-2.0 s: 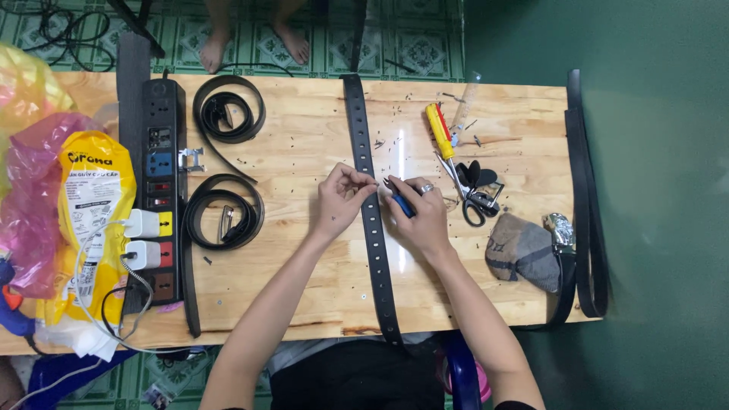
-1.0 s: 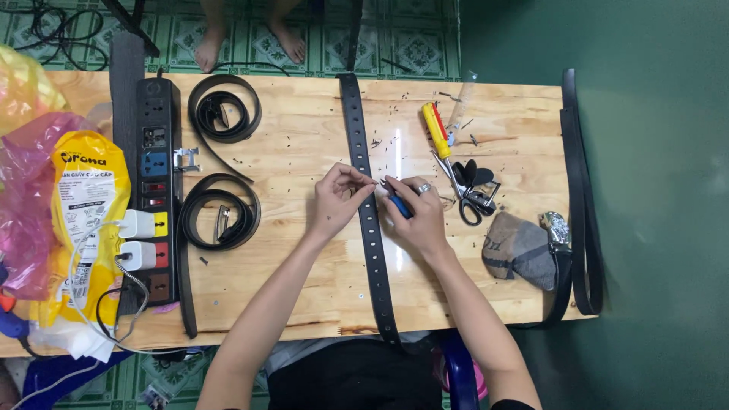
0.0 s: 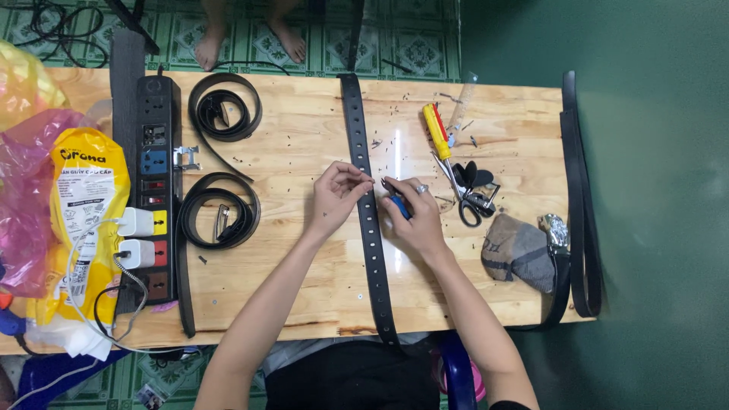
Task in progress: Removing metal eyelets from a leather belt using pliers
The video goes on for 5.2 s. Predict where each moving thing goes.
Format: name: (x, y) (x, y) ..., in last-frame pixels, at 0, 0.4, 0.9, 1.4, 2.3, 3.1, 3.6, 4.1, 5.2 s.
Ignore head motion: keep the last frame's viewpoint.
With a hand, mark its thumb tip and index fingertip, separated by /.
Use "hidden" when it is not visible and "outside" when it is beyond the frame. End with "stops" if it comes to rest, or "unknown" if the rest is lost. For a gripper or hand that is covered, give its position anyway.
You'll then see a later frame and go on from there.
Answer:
left hand: (371, 184)/(359, 173) (373, 185)/(360, 173) (371, 185)/(357, 172) (370, 183)/(358, 171) (374, 186)/(364, 175) (373, 188)/(366, 179) (373, 186)/(364, 176) (372, 186)/(369, 183) (371, 185)/(370, 185)

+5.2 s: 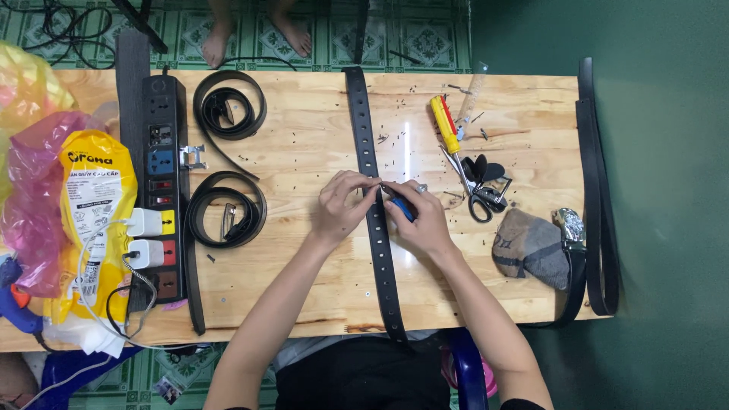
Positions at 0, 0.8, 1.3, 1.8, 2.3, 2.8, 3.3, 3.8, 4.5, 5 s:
left hand: (376, 182)/(375, 183) (376, 184)/(367, 178) (379, 182)/(367, 170) (379, 183)/(374, 173) (380, 183)/(384, 172) (380, 185)/(373, 166) (382, 185)/(381, 177) stops

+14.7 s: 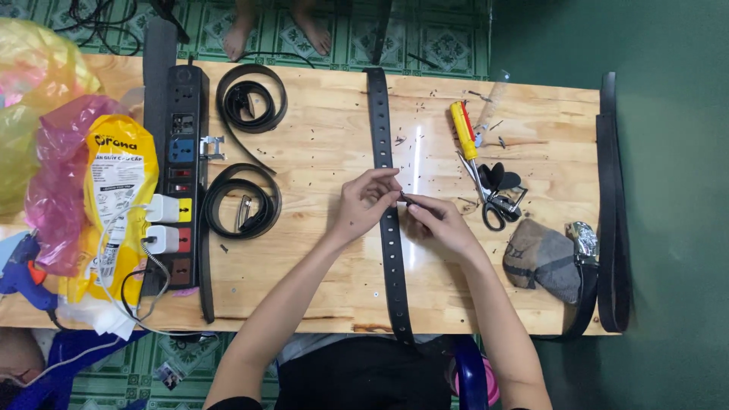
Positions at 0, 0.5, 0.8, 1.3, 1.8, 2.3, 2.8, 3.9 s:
blue-handled pliers: (420, 208) (418, 217) (417, 219) (414, 223) (414, 220) (414, 220) (414, 221) (409, 215)
left hand: (398, 192)/(398, 172) (398, 193)/(399, 178) (399, 197)/(403, 189) (397, 198)/(402, 193) (398, 201)/(403, 195) (401, 207)/(407, 195) (403, 205)/(407, 196) (402, 193)/(404, 190)

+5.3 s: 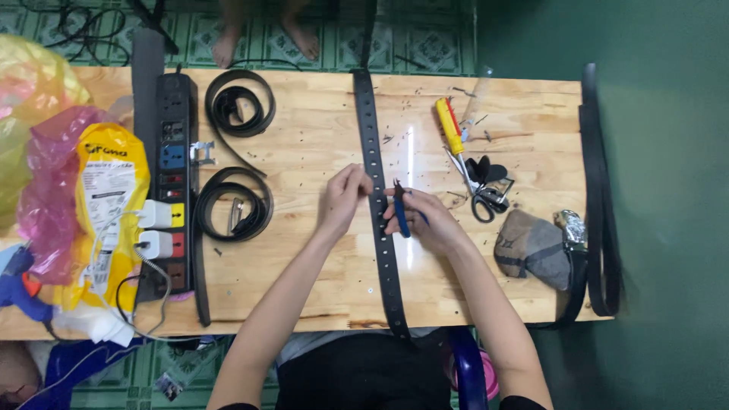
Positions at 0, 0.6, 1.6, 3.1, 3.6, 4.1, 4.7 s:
blue-handled pliers: (402, 210) (420, 189) (417, 188) (413, 222) stops
black leather belt strap with holes: (378, 211) (378, 211) (386, 209) (293, 249) (280, 256) (309, 231) (335, 211)
left hand: (361, 167)/(369, 189) (348, 177)/(331, 135) (386, 245)/(382, 223) outside outside/(179, 406) outside (264, 329)/(272, 315)
right hand: (406, 194)/(386, 190) (410, 188)/(418, 168) (410, 190)/(415, 171) (371, 102)/(375, 103) (365, 117)/(365, 116) (365, 135)/(381, 139) (368, 186)/(362, 175)

